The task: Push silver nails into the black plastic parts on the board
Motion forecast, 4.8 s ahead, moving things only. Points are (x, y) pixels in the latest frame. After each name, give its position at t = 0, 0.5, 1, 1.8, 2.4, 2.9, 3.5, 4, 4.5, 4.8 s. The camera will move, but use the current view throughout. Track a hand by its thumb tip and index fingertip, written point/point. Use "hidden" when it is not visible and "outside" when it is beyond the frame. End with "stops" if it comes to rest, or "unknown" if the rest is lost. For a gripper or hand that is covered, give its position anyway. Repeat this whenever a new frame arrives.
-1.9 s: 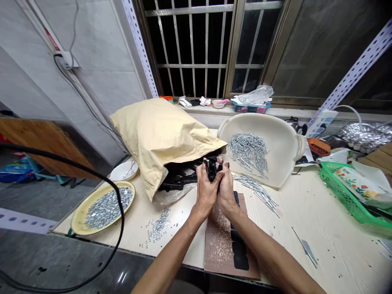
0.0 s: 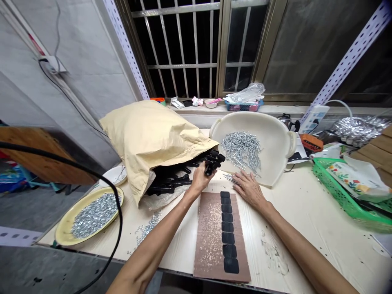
bunch of black plastic parts: (212, 162) (223, 177) (221, 181) stops
black plastic part with silver nail: hidden hidden (241, 248) (218, 230) (221, 230) (223, 234) (223, 241) (223, 245) (212, 233) (190, 227)
left hand: (217, 174)/(214, 168) (225, 186)/(220, 165) (236, 237)/(250, 219) (172, 233)/(168, 212) (154, 199)/(158, 200) (155, 207)/(159, 202) (166, 215)/(172, 212) (133, 260)/(129, 259) (154, 235)/(152, 239) (170, 226)/(171, 226)
right hand: (235, 186)/(232, 177) (247, 185)/(244, 176) (229, 205)/(221, 202) (220, 239)/(214, 223) (225, 240)/(217, 225) (228, 246)/(220, 231) (228, 255)/(221, 238) (227, 259)/(220, 241) (213, 242)/(207, 227) (190, 233)/(186, 226)

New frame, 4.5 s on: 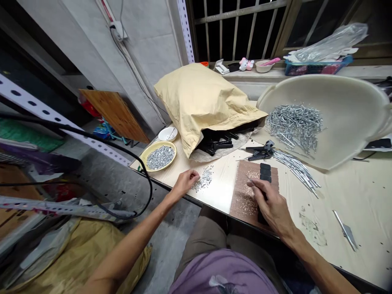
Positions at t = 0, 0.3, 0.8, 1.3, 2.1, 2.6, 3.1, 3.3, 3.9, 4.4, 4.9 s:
black plastic part with silver nail: (254, 185) (235, 175) (237, 173) (241, 174) (246, 176) (247, 177) (247, 177) (247, 177) (248, 179) (269, 183) (292, 186)
left hand: (201, 176)/(199, 179) (218, 170)/(217, 172) (225, 170)/(225, 168) (230, 170)/(229, 167) (235, 170)/(234, 169) (236, 171)/(236, 169) (237, 171)/(236, 169) (237, 172)/(236, 169) (239, 172)/(238, 170) (251, 171)/(252, 172) (249, 172)/(247, 172)
right hand: (255, 191)/(250, 180) (236, 178)/(231, 174) (237, 176)/(233, 173) (242, 176)/(239, 175) (244, 177)/(244, 176) (247, 176)/(246, 177) (246, 178)/(245, 179) (246, 178)/(245, 179) (248, 178)/(247, 181) (262, 179)/(260, 182) (285, 184)/(281, 183)

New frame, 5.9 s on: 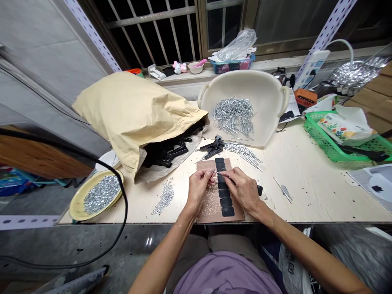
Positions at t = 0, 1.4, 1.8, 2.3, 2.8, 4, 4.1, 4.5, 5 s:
black plastic part with silver nail: (226, 176) (226, 179) (225, 180) (224, 181) (225, 182) (248, 176) (247, 179) (236, 184) (234, 184)
left hand: (213, 170)/(216, 173) (215, 176)/(214, 177) (213, 176)/(213, 182) (214, 178)/(213, 183) (214, 178)/(213, 184) (227, 185)/(227, 187) (226, 182)/(224, 184) (225, 178)/(223, 181) (223, 180)/(222, 179)
right hand: (226, 178)/(220, 173) (225, 180)/(223, 180) (223, 181)/(223, 181) (222, 182)/(223, 182) (222, 183)/(220, 183) (247, 179)/(241, 175) (246, 183)/(238, 177) (236, 186)/(228, 181) (233, 186)/(230, 183)

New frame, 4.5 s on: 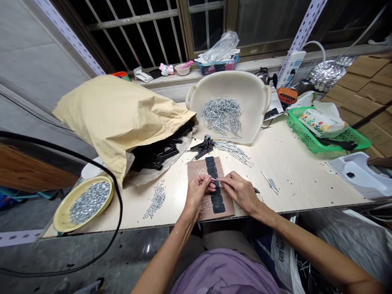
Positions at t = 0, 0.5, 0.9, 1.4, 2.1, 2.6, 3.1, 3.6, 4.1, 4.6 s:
black plastic part with silver nail: (224, 181) (223, 181) (222, 182) (221, 182) (220, 182) (217, 178) (218, 178) (218, 177) (220, 177) (225, 173)
left hand: (213, 177)/(212, 180) (211, 179)/(211, 178) (212, 179)/(212, 179) (210, 179)/(210, 180) (210, 178)/(209, 181) (205, 175)/(203, 177) (205, 175)/(203, 177) (202, 174)/(204, 177) (208, 174)/(209, 177) (213, 174)/(216, 171)
right hand: (224, 184)/(216, 179) (222, 184)/(219, 181) (221, 184)/(220, 183) (218, 184)/(217, 183) (215, 182)/(216, 184) (214, 181)/(213, 177) (213, 178)/(212, 180) (214, 177)/(213, 179) (218, 177)/(217, 178) (224, 171)/(227, 174)

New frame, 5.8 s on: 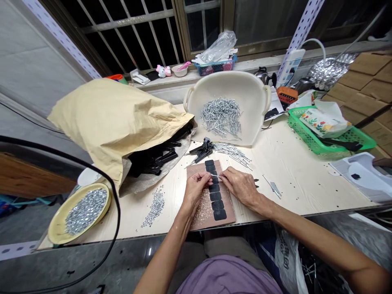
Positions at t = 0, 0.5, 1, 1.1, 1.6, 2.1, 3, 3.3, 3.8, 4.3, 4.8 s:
black plastic part with silver nail: (224, 177) (224, 179) (224, 179) (223, 179) (223, 181) (223, 182) (220, 180) (219, 178) (218, 176) (227, 190) (225, 190)
left hand: (212, 175)/(210, 176) (212, 176)/(211, 174) (211, 178)/(209, 175) (211, 178)/(209, 176) (211, 178)/(210, 179) (210, 178)/(209, 178) (210, 178)/(209, 178) (206, 175)/(205, 175) (205, 174)/(205, 174) (205, 175)/(204, 174) (202, 174)/(202, 173)
right hand: (222, 177)/(222, 178) (222, 178)/(224, 181) (221, 179)/(222, 180) (221, 179)/(222, 181) (221, 181)/(223, 182) (218, 181)/(218, 183) (212, 180)/(215, 181) (219, 180)/(218, 179) (219, 177)/(218, 179) (212, 179)/(213, 182) (208, 178)/(211, 183)

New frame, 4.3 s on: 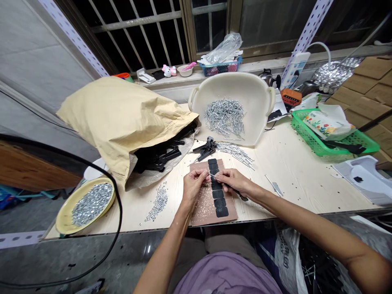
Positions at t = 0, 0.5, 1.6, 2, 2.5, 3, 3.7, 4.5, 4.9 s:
black plastic part with silver nail: (230, 187) (228, 187) (225, 173) (227, 172) (226, 171) (232, 158) (216, 153) (229, 168) (236, 167)
left hand: (208, 172)/(207, 172) (206, 170)/(205, 171) (212, 172)/(214, 178) (212, 174)/(214, 168) (213, 175)/(215, 168) (209, 183)/(211, 176) (196, 191)/(197, 181) (199, 184)/(202, 177) (215, 174)/(217, 174)
right hand: (215, 176)/(216, 179) (211, 175)/(214, 180) (224, 174)/(223, 175) (227, 171)/(227, 171) (226, 170)/(226, 171) (221, 166)/(221, 173) (212, 168)/(219, 174) (226, 167)/(226, 168) (234, 166)/(231, 167)

